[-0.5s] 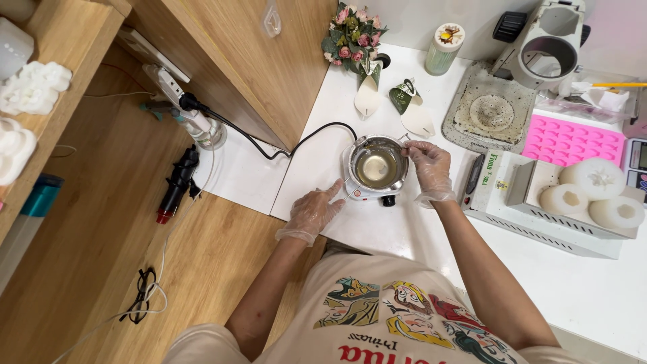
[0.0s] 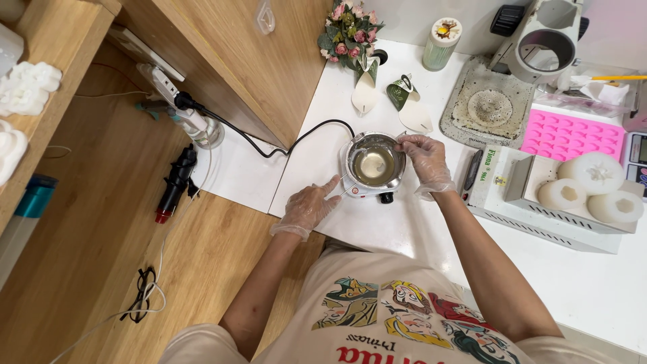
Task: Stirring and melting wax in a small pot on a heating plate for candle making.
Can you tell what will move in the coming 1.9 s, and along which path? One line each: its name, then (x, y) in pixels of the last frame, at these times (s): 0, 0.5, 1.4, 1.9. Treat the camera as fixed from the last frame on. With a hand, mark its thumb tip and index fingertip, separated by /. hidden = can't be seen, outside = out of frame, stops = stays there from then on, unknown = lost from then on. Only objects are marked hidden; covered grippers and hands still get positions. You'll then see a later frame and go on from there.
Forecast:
thin metal stirring rod: (380, 146) (378, 147) (372, 158) (375, 146)
right hand: (404, 144)/(398, 141) (401, 144)/(394, 144) (394, 154)/(388, 154) (398, 139)/(390, 140)

